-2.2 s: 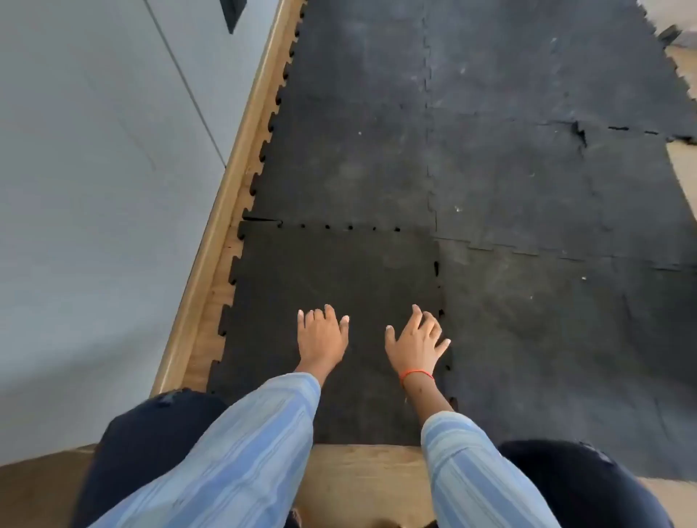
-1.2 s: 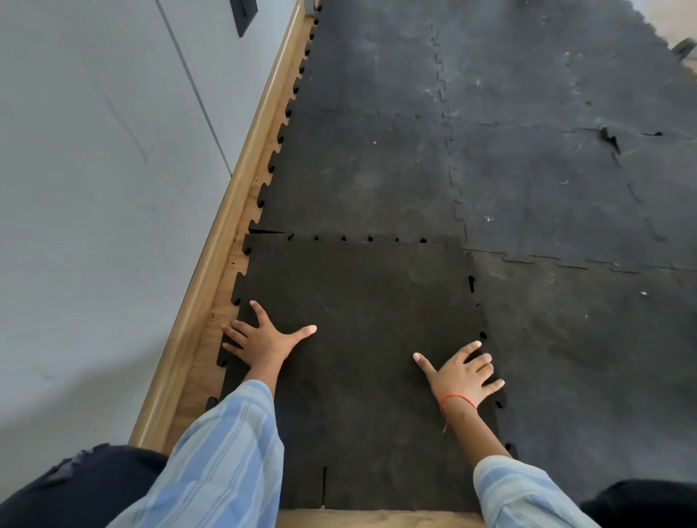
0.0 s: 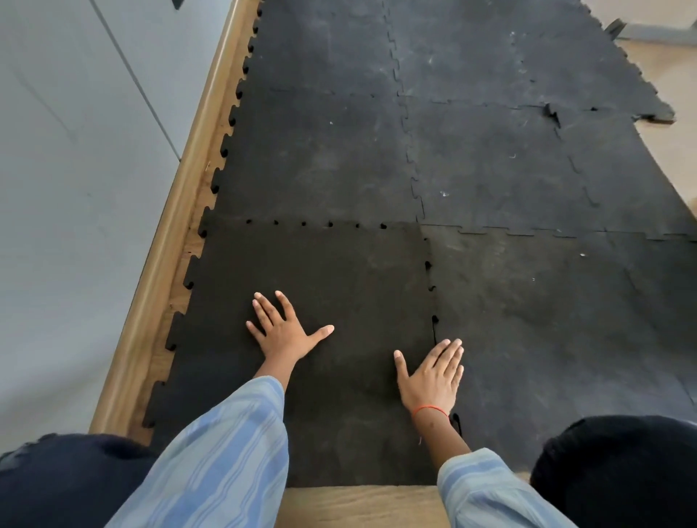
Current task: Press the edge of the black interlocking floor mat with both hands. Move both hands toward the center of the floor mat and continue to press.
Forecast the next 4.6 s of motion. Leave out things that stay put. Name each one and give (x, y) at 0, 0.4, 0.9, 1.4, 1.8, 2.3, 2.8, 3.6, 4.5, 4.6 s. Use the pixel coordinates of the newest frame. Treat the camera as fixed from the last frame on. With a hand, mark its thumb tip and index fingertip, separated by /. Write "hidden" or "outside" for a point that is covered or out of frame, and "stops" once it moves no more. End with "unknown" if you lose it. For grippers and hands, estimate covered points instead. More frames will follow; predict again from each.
black interlocking floor mat tile: (305, 341) (306, 336) (307, 334) (308, 332) (309, 332) (309, 334) (317, 331) stops
left hand: (332, 324)/(274, 293) (347, 324)/(288, 293) (351, 328)/(297, 295) (351, 327)/(300, 297) (375, 359)/(317, 305) stops
right hand: (399, 349)/(452, 340) (399, 356)/(448, 338) (405, 381)/(452, 373) (403, 383)/(455, 381) (409, 417)/(470, 446) (423, 425)/(459, 460) (435, 444)/(451, 452) (390, 422)/(464, 426) (387, 430)/(465, 435) (382, 435)/(462, 434)

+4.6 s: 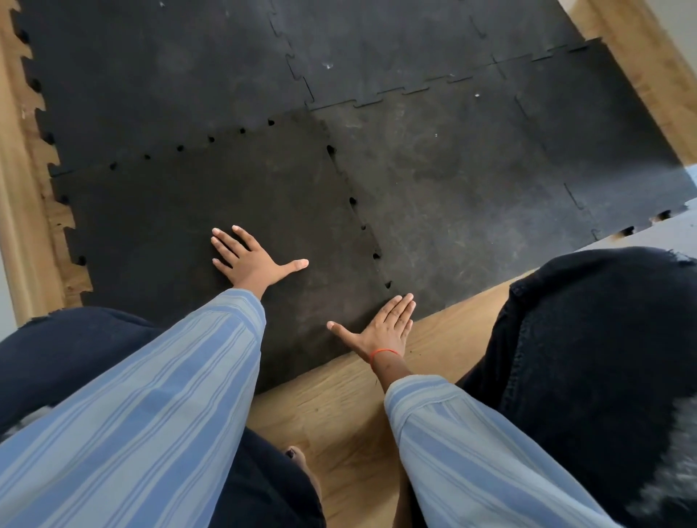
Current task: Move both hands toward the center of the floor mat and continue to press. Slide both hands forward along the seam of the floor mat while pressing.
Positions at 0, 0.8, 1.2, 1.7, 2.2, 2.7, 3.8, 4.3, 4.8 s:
left hand: (309, 261)/(234, 229) (307, 260)/(235, 229) (306, 259)/(236, 230) (305, 257)/(236, 229) (286, 248)/(239, 234) (271, 209)/(229, 181) (255, 174)/(221, 145) (256, 168)/(227, 143) (191, 188)/(135, 168)
right hand: (329, 321)/(399, 294) (336, 301)/(389, 281) (350, 284)/(388, 271) (333, 254)/(368, 231) (329, 213)/(348, 187) (303, 178)/(319, 145) (283, 157)/(288, 126) (274, 146)/(276, 121) (219, 175)/(217, 147)

